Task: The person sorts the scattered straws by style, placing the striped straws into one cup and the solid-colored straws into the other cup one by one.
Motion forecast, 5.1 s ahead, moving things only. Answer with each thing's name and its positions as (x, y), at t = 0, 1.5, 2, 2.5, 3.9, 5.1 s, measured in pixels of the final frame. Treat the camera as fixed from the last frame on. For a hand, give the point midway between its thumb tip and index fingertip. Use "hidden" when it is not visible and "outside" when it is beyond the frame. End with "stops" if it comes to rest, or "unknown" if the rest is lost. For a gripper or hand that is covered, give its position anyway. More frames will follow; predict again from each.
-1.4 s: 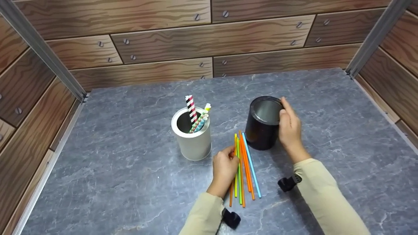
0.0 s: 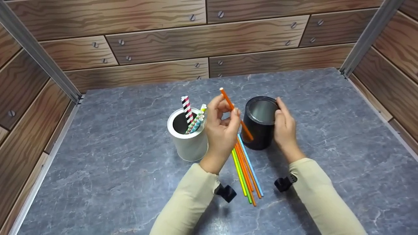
orange straw: (236, 114) (250, 109) (257, 117) stops
left hand: (236, 108) (254, 108) (257, 114) (245, 125) (237, 151) (241, 151)

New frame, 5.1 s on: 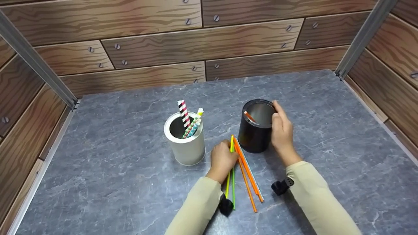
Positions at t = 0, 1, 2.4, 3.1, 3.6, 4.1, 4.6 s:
yellow straw: (230, 167) (231, 159) (235, 126) (226, 113) (229, 114) (236, 116) (247, 119)
left hand: (239, 154) (235, 144) (234, 120) (221, 112) (225, 115) (234, 118) (241, 122)

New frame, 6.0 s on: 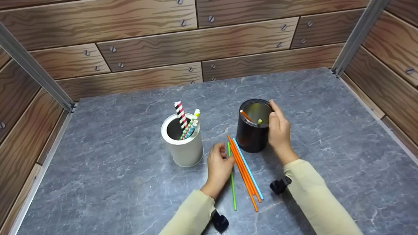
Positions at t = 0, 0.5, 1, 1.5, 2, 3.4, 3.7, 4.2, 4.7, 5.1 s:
green straw: (232, 176) (232, 176) (229, 173) (226, 171) (226, 172) (236, 151) (236, 139) (230, 128) (221, 121) (218, 115)
left hand: (234, 154) (233, 156) (233, 156) (235, 153) (232, 149) (232, 133) (229, 126) (220, 118) (208, 115) (203, 114)

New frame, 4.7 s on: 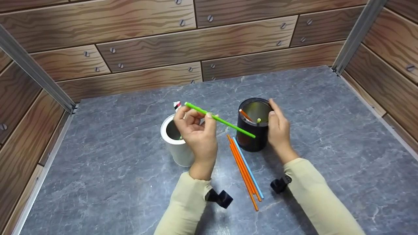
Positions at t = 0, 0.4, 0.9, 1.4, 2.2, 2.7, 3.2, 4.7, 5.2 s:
green straw: (220, 120) (217, 114) (224, 115) (232, 117) (258, 121) stops
left hand: (207, 115) (201, 113) (213, 116) (225, 119) (232, 126) (232, 135) (236, 144) (239, 155) (239, 155)

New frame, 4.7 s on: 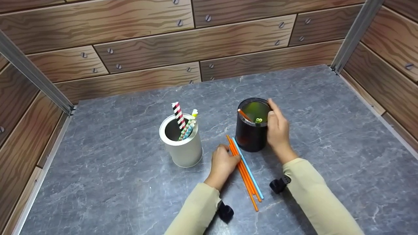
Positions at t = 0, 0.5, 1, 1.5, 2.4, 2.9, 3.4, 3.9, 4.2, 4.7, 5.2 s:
orange straw: (241, 164) (239, 164) (234, 162) (232, 161) (231, 155) (229, 150) (228, 142) (226, 134) (224, 128) (218, 119) (216, 114)
left hand: (239, 156) (238, 156) (238, 156) (236, 152) (236, 147) (234, 140) (233, 135) (232, 131) (231, 126) (224, 120) (223, 117)

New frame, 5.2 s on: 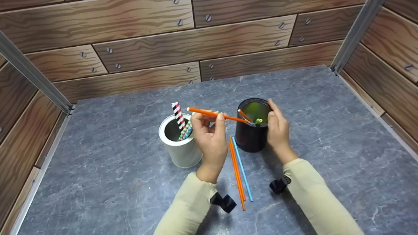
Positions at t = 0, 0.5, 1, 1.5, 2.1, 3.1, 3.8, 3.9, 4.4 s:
orange straw: (218, 116) (223, 115) (230, 115) (239, 117) (260, 118) stops
left hand: (223, 118) (228, 119) (234, 119) (240, 121) (241, 125) (238, 152) (236, 156) stops

